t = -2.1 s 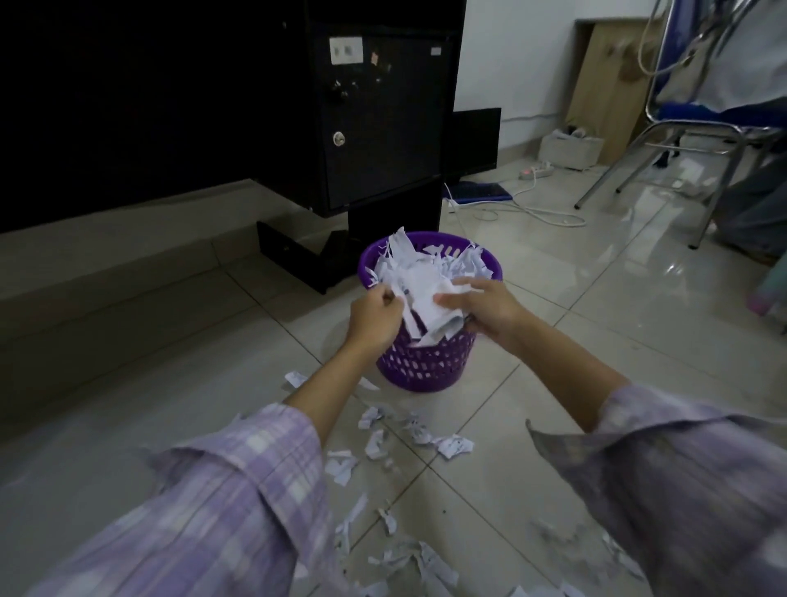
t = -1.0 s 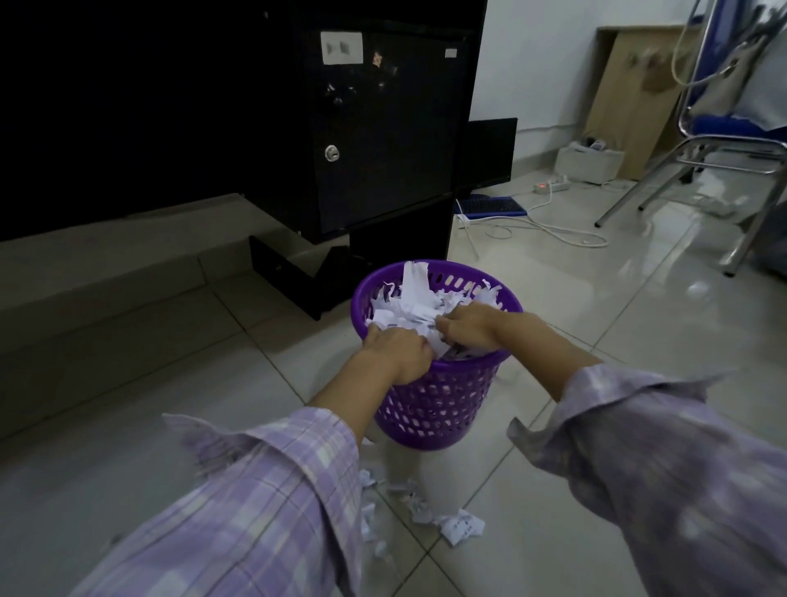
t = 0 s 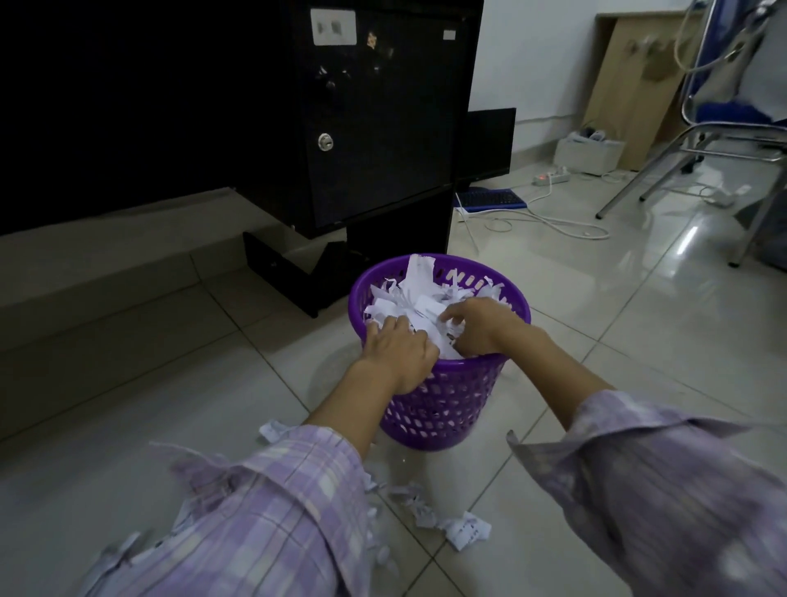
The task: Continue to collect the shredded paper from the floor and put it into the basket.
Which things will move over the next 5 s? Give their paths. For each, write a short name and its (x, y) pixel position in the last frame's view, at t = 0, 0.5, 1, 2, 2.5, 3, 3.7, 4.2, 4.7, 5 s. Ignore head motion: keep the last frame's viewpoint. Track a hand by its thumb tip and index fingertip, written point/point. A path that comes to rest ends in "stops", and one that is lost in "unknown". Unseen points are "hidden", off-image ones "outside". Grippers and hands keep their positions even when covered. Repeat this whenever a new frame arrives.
bunch of white paper strips: (421, 314) (441, 313) (448, 314) stops
left hand: (426, 338)/(414, 342) (413, 303)/(405, 293) (368, 325)/(365, 333) outside/(179, 570) outside outside outside outside outside outside
right hand: (455, 338)/(439, 318) (463, 282)/(441, 274) (461, 296)/(434, 301) (367, 507)/(391, 470) outside outside/(132, 567) outside outside outside outside

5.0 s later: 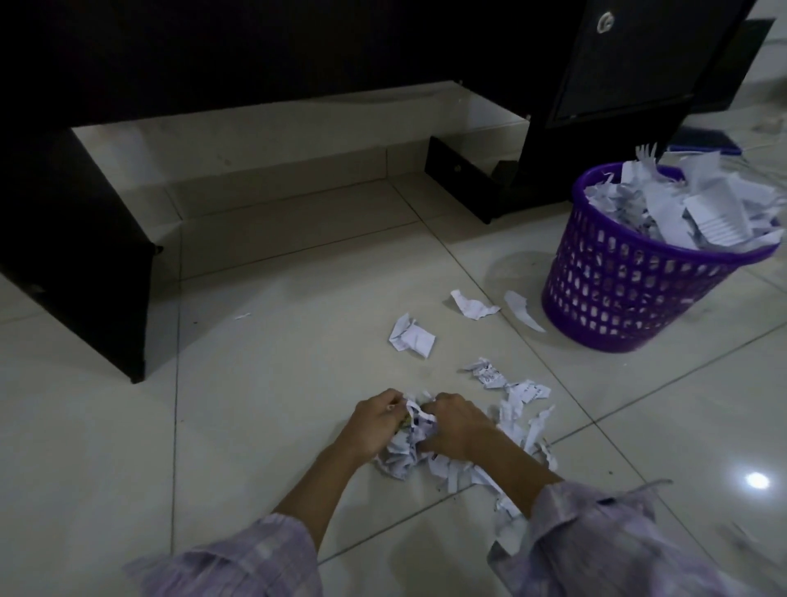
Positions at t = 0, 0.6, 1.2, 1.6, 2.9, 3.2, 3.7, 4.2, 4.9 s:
bunch of printed paper scraps with yellow bits: (407, 437) (446, 390) (502, 359) (595, 288) (632, 234) (620, 248) (620, 238) (637, 231) (643, 211)
left hand: (404, 405)/(408, 407) (432, 385)/(427, 377) (486, 374)/(493, 357) (589, 283)/(604, 272) (660, 206)/(647, 222) (628, 215)/(630, 209) (635, 223)/(626, 234) (659, 213)/(637, 208) (659, 189)/(643, 192)
right hand: (417, 444)/(424, 418) (451, 387)/(447, 394) (501, 359)/(506, 352) (610, 274)/(614, 270) (653, 227)/(649, 222) (642, 242)/(643, 246) (643, 232)/(643, 238) (653, 223)/(657, 200) (703, 207)/(694, 195)

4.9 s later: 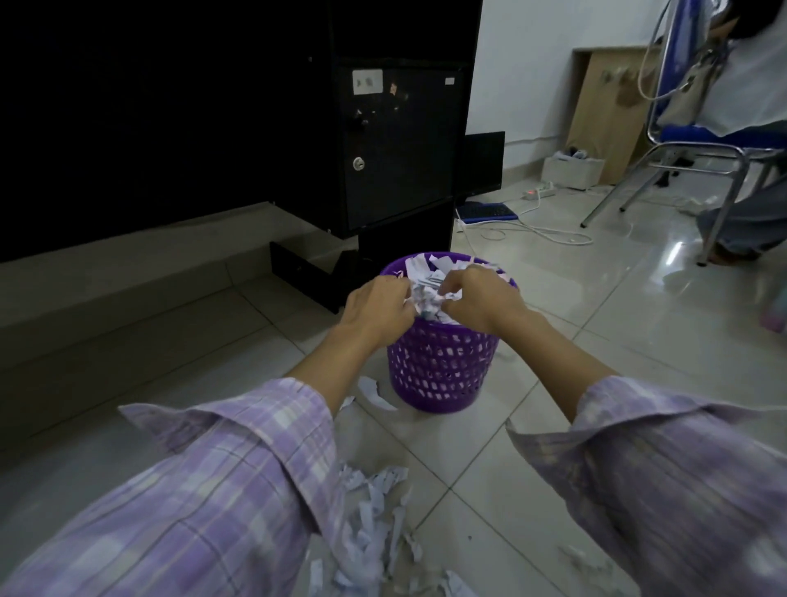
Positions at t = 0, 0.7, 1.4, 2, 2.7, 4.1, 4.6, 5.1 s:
bunch of printed paper scraps with yellow bits: (429, 295) (446, 295) (446, 295) (446, 295) (446, 295) (446, 295) hidden hidden
large bunch of shredded white paper: (369, 517) (369, 517) (369, 517) (369, 517) (378, 586) (375, 572) (366, 585) outside
folded white paper scrap: hidden (249, 458) (271, 463) (297, 467) (337, 569) (348, 549) stops
crumpled white paper scrap: (314, 412) (314, 412) (296, 420) (322, 437) hidden hidden hidden hidden
curved white paper strip: (374, 394) (374, 394) (374, 394) (342, 402) (361, 507) (382, 500) stops
left hand: (409, 293)/(404, 294) (298, 464)/(288, 451) (271, 461)/(258, 434) (293, 465)/(285, 430) (321, 548)/(320, 539) outside/(288, 566) outside/(309, 569) (428, 593)/(441, 582)
right hand: (444, 300)/(440, 288) (382, 443)/(380, 430) (309, 419)/(303, 413) (333, 442)/(338, 423) (384, 514)/(366, 511) outside/(321, 596) outside outside

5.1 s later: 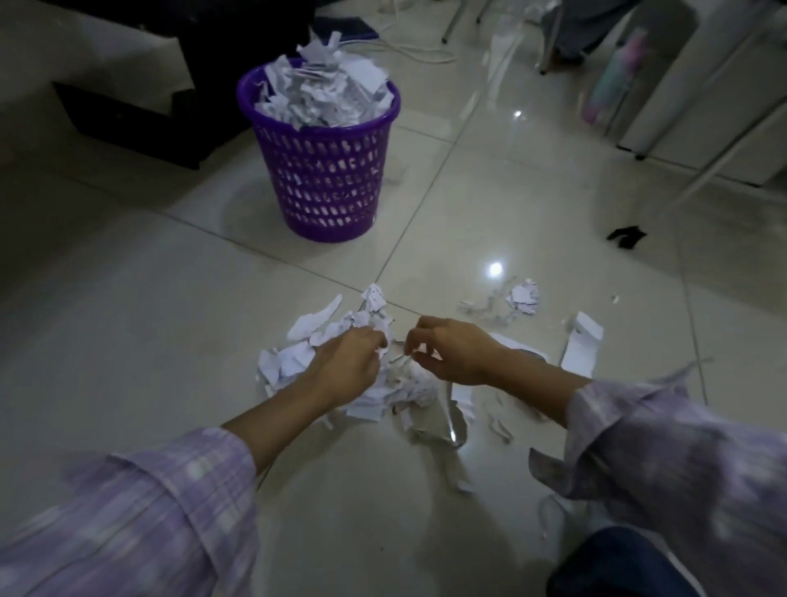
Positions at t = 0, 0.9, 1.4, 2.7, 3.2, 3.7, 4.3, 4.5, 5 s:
large bunch of shredded white paper: (332, 363) (349, 366) (349, 366) (383, 349) (394, 354) (366, 370) (360, 371) (362, 362) (370, 332)
rectangular white paper piece: (582, 345) (582, 345) (595, 331) (490, 344) (485, 351) hidden hidden hidden hidden
left hand: (374, 349)/(382, 341) (476, 424)/(474, 405) (455, 368)/(456, 353) (450, 340)/(447, 328) (331, 331)/(285, 328) (357, 343)/(313, 324) (350, 359)/(357, 344) (357, 340)/(343, 330) (395, 352)/(357, 296)
right hand: (412, 353)/(407, 350) (523, 455)/(517, 448) (568, 349)/(570, 346) (499, 316)/(496, 304) (451, 303)/(459, 303) (375, 415)/(373, 318) (357, 383)/(345, 343) (366, 360)/(356, 350) (358, 324)/(356, 318)

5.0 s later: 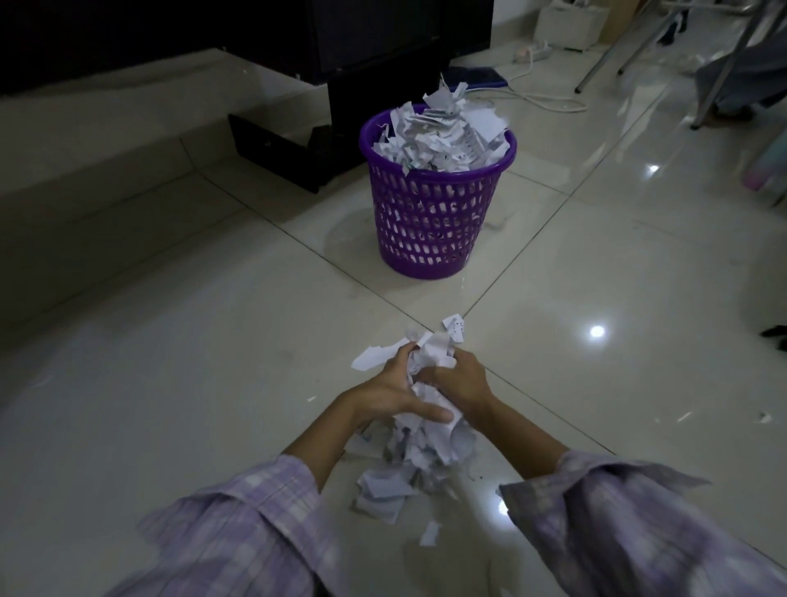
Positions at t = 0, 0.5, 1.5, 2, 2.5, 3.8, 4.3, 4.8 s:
large bunch of shredded white paper: (430, 388) (424, 379) (430, 382) (450, 271) (451, 115) (444, 146) stops
left hand: (454, 416)/(426, 343) (422, 379)/(419, 348) (430, 390)/(428, 339) (446, 292)/(432, 252) (427, 131)/(409, 114) (423, 126)/(417, 151) (416, 147)/(420, 139) (422, 148)/(418, 154)
right hand: (421, 373)/(420, 365) (406, 361)/(400, 354) (415, 345)/(405, 355) (446, 255)/(441, 251) (453, 79)/(461, 71) (413, 163)/(408, 166) (428, 148)/(421, 135) (437, 179)/(423, 165)

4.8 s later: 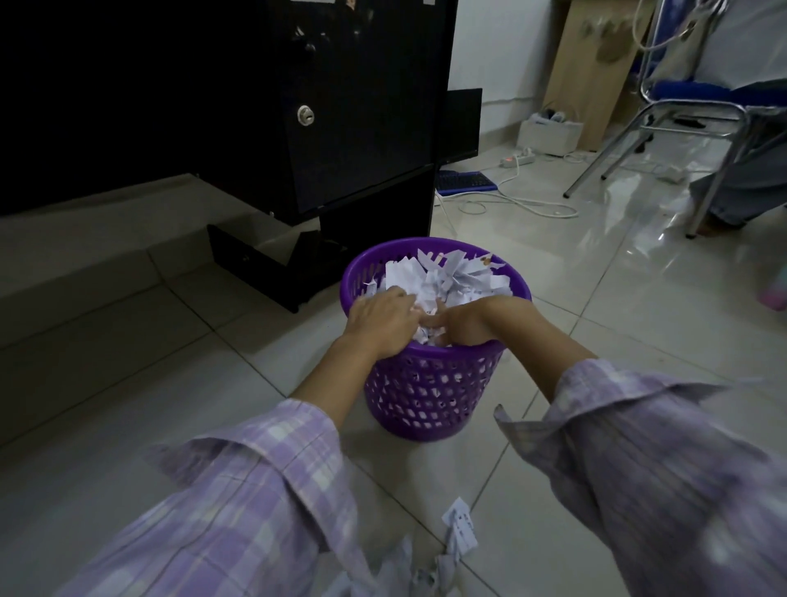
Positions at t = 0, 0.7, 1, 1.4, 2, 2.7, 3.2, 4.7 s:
small bunch of white paper scraps: (412, 566) (412, 566) (412, 566) (412, 566) (412, 566) outside outside outside
left hand: (416, 302)/(410, 301) (415, 307)/(407, 299) (410, 278)/(400, 262) (391, 256)/(386, 243) (346, 527)/(347, 499) outside/(339, 565) outside outside
right hand: (435, 338)/(418, 313) (433, 319)/(431, 296) (418, 283)/(425, 266) (446, 258)/(444, 244) (457, 518)/(449, 505) outside/(351, 579) outside outside

